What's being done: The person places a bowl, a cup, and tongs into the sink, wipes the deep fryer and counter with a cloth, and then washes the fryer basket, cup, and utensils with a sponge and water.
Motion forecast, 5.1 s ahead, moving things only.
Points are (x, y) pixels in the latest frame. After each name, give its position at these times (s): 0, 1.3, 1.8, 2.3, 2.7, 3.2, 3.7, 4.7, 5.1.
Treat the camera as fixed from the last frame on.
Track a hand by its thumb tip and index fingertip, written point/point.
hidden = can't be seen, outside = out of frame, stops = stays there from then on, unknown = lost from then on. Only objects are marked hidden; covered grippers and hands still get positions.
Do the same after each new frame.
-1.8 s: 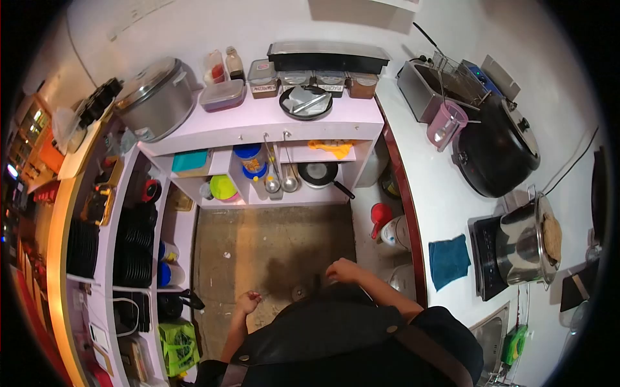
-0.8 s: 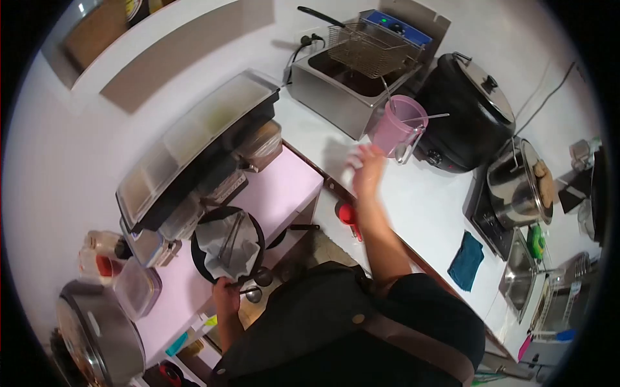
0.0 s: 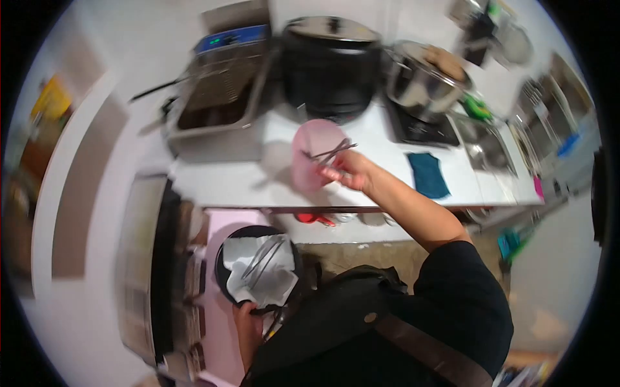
black bowl: (258, 268) (472, 141) (469, 145) (472, 149) (463, 152) (454, 159) (462, 157) (471, 149) (471, 149)
pink plastic cup with utensils: (318, 155) (505, 142) (485, 150) stops
metal tongs: (263, 260) (476, 139) (475, 147) (487, 147) (497, 150) (497, 150) hidden hidden hidden
white paper liner: (259, 269) (476, 140) (474, 144) (475, 145) (484, 142) (547, 167) hidden hidden hidden
left hand: (254, 301)/(245, 282) (472, 149)/(470, 148) (474, 151)/(465, 143) (473, 152)/(467, 146) (464, 149)/(457, 148) (452, 157)/(449, 159) (465, 152)/(453, 147) (395, 293)/(388, 292) (343, 310)/(339, 307)
right hand: (331, 154)/(319, 157) (510, 148)/(507, 148) (489, 150)/(488, 152) (495, 153)/(493, 150) (487, 127)/(485, 130) (547, 174)/(546, 170) (496, 207)/(491, 206) (431, 238)/(424, 239) (228, 65)/(206, 88)

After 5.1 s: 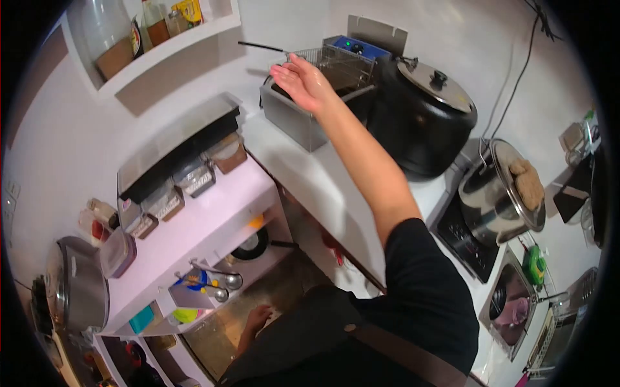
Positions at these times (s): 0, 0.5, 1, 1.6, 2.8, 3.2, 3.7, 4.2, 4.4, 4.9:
wire fryer basket with black handle: (334, 70) (324, 67) (335, 35) (561, 265) (515, 299) (511, 298) (512, 306) stops
left hand: (266, 309)/(267, 306) (235, 288)/(236, 289) (244, 246)/(246, 246) (305, 246)/(305, 247) (331, 291)/(330, 290) (325, 299)/(324, 298) (318, 298)/(317, 297) (297, 329)/(293, 323) (286, 334)/(282, 331) (241, 315)/(242, 316)
right hand: (294, 55)/(282, 65) (276, 28)/(273, 33) (302, 46)/(308, 51) (509, 349)/(512, 343) (497, 345)/(501, 344) (493, 340)/(496, 340) (495, 330)/(502, 331) (477, 278)/(475, 274) (411, 269)/(406, 264) (324, 163)/(320, 161)

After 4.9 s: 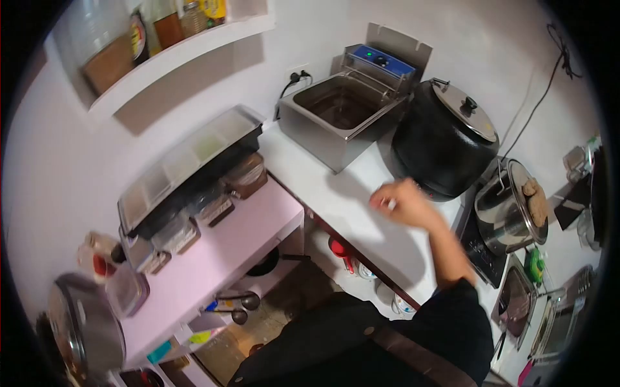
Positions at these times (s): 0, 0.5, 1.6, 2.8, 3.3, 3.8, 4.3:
steel fryer lid with black knob: (399, 45) (399, 45) (400, 48) hidden hidden (368, 60) (333, 109)
left hand: (267, 337)/(266, 338) (281, 227)/(281, 230) (374, 30)/(380, 28) unknown
right hand: (384, 203)/(380, 201) (437, 47)/(435, 47) (423, 41)/(422, 40) unknown

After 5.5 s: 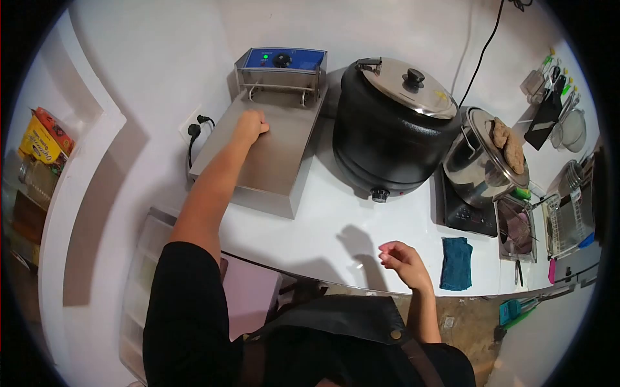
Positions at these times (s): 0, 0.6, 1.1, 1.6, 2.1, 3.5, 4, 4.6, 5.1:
pink cloth: (551, 271) (551, 271) (551, 271) (551, 271) (551, 271) (558, 268) (552, 275) (431, 269) (270, 196)
left hand: (268, 123)/(260, 119) (221, 118)/(210, 118) (198, 144)/(192, 143) (193, 158)/(189, 161) (180, 139)/(178, 141) (480, 268)/(480, 249) (396, 368)/(391, 367) (329, 334)/(329, 335) (257, 247)/(256, 240)
right hand: (384, 252)/(382, 249) (352, 281)/(353, 284) (371, 278)/(371, 280) (388, 293)/(388, 291) (477, 282)/(477, 284) (549, 271)/(550, 270) (556, 270)/(554, 265) (445, 236)/(431, 238) (260, 164)/(264, 171)

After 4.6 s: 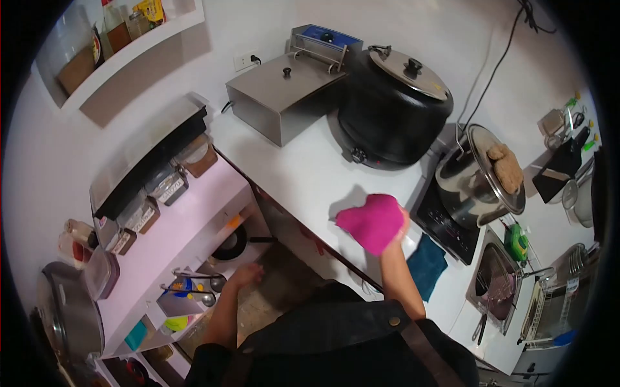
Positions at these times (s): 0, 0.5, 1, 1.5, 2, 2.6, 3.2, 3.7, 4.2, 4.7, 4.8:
pink cloth: (372, 223) (266, 101) (265, 92) (246, 78) (255, 72) (246, 80) (304, 72) (281, 75) (289, 71) (257, 83) (244, 86)
left hand: (262, 270)/(262, 273) (240, 135)/(243, 133) (220, 83)/(223, 84) (223, 111)/(224, 108) (246, 105)/(233, 95) (244, 100)/(228, 91) (257, 102)/(239, 92) (255, 110)/(240, 99) (248, 116)/(236, 105) (239, 120)/(228, 111) (236, 121)/(226, 113)
right hand: (400, 204)/(384, 195) (269, 76)/(271, 86) (252, 96)/(255, 80) (235, 90)/(239, 74) (254, 71)/(247, 65) (246, 82)/(246, 79) (306, 68)/(301, 64) (276, 65)/(279, 65) (283, 73)/(281, 72) (268, 96)/(258, 92) (251, 100)/(241, 96)

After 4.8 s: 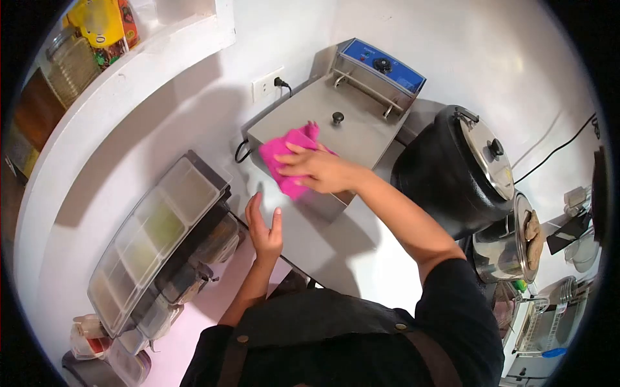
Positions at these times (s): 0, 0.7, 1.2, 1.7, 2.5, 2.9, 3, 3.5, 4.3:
pink cloth: (294, 160) (349, 193) (255, 151) (318, 190) (367, 181) (379, 160) (371, 176) (383, 123) (392, 43)
left hand: (280, 208)/(261, 192) (270, 213)/(254, 199) (280, 248)/(267, 231) (278, 234)/(268, 219) (309, 185)/(308, 172) (307, 196)/(300, 179) (307, 199)/(301, 182) (283, 205)/(274, 190) (320, 195)/(312, 175)
right hand: (300, 177)/(284, 168) (354, 228)/(348, 218) (252, 168)/(249, 158) (312, 212)/(307, 197) (359, 191)/(374, 169) (379, 156)/(372, 155) (368, 174)/(359, 179) (376, 125)/(387, 113) (388, 36)/(388, 32)

